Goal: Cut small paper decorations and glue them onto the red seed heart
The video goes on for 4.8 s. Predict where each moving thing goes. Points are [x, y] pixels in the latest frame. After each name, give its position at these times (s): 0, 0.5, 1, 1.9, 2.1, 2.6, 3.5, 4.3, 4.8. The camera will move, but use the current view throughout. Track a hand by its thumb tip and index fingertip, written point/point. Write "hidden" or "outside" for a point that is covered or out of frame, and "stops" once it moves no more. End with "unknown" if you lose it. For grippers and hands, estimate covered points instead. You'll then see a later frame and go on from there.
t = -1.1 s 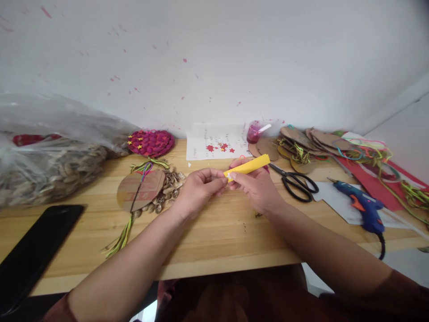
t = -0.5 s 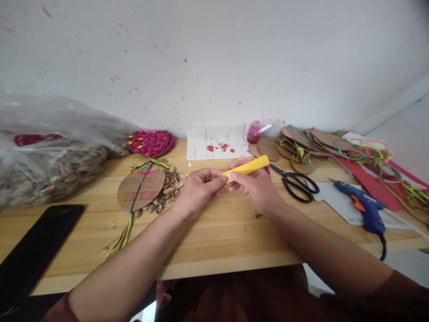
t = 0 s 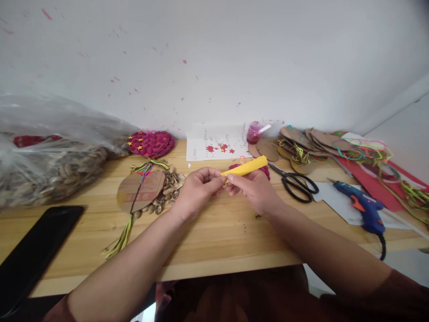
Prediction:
yellow paper strip: [246, 167] [246, 167] [242, 165] [237, 164] [237, 164] [239, 165] [238, 164] [237, 158] [239, 159]
left hand: [230, 178]/[224, 180] [228, 176]/[223, 180] [227, 175]/[219, 177] [224, 173]/[217, 174] [224, 173]/[216, 174] [224, 174]/[217, 174] [224, 173]/[217, 174] stops
right hand: [226, 176]/[225, 180] [228, 173]/[229, 173] [237, 166]/[238, 167] [252, 153]/[250, 162] [249, 155]/[248, 157] [245, 158]/[242, 161] [245, 159]/[240, 162] [236, 164]/[235, 170] [227, 173]/[227, 189]

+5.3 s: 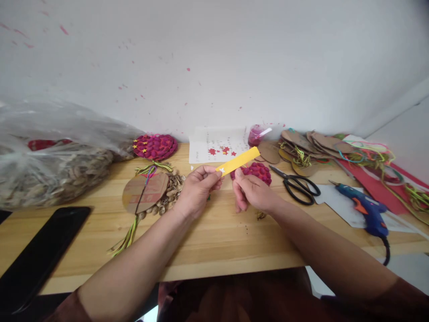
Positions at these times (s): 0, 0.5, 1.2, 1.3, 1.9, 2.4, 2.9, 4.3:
yellow paper strip: [239, 161] [245, 167] [249, 170] stops
left hand: [224, 173]/[217, 174] [228, 177]/[223, 179] [221, 170]/[225, 178] [223, 172]/[226, 178] [229, 180]/[227, 181] stops
right hand: [234, 170]/[240, 199] [230, 177]/[228, 177] [232, 175]/[235, 176] [231, 175]/[234, 176] [231, 176]/[234, 176] [231, 176]/[233, 177] stops

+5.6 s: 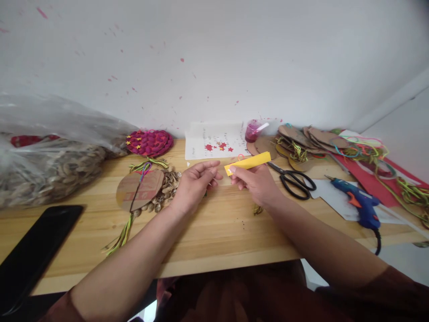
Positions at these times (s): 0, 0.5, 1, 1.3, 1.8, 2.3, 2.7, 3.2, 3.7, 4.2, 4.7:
yellow paper strip: [248, 163] [251, 160] [258, 156] [255, 158] [252, 160] stops
left hand: [220, 168]/[220, 166] [209, 158]/[212, 177] [212, 142]/[217, 163] [219, 155]/[222, 159] [211, 150]/[225, 172] [225, 161]/[228, 168] [228, 165]/[229, 172] [228, 175]/[232, 169] [233, 168]/[228, 171] [227, 162]/[226, 170] [223, 156]/[225, 169]
right hand: [229, 168]/[233, 174] [232, 166]/[236, 174] [239, 161]/[243, 170] [236, 162]/[241, 172] [234, 164]/[237, 173] [232, 165]/[235, 171] stops

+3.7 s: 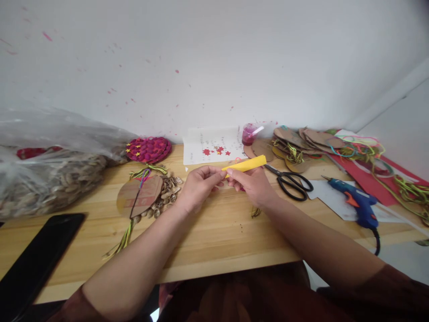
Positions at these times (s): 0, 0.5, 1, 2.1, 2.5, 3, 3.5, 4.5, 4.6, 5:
left hand: [228, 173]/[224, 175] [222, 166]/[223, 174] [218, 161]/[222, 173] [220, 162]/[223, 173] [227, 173]/[224, 177] [225, 171]/[221, 176] [226, 175]/[224, 174] [229, 173]/[223, 176] [227, 172]/[222, 176] [225, 171]/[219, 175]

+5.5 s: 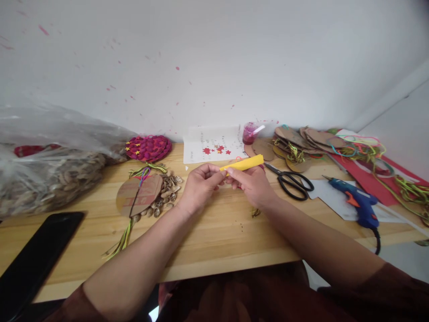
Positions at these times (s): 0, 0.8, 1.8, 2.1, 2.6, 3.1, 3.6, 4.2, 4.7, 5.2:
yellow paper strip: [243, 165] [245, 165] [233, 151] [234, 149] [233, 144] [232, 149] [232, 152] [233, 153] [214, 160] [211, 158]
black scissors: [288, 181] [288, 181] [287, 180] [288, 182] [246, 213] [232, 191] [232, 190] [233, 191] [234, 190] [246, 171]
left hand: [229, 171]/[223, 175] [229, 171]/[224, 175] [219, 160]/[213, 165] [219, 160]/[213, 165] [218, 160]/[211, 164] [219, 161]/[213, 165] [220, 163]/[213, 167] [222, 164]/[214, 168] [217, 162]/[210, 165] [214, 158]/[209, 163]
right hand: [227, 170]/[226, 174] [228, 170]/[228, 175] [293, 185]/[296, 186] [293, 191]/[297, 189] [240, 213]/[242, 219] [221, 191]/[234, 199] [222, 192]/[234, 200] [222, 196]/[234, 201] [223, 194]/[234, 201] [230, 176]/[242, 184]

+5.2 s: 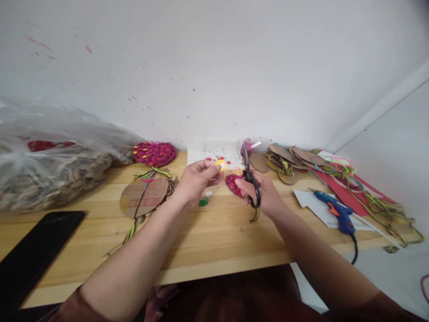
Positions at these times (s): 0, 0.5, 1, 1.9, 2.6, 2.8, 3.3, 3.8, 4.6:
black scissors: [250, 177] [240, 182] [240, 188] [224, 193] [217, 196] stops
left hand: [224, 165]/[217, 169] [224, 167]/[216, 171] [217, 161]/[211, 166] [213, 161]/[209, 167] stops
right hand: [235, 181]/[244, 190] [230, 184]/[236, 194] [229, 197]/[245, 199] [212, 199]/[223, 207] [205, 195]/[212, 207] stops

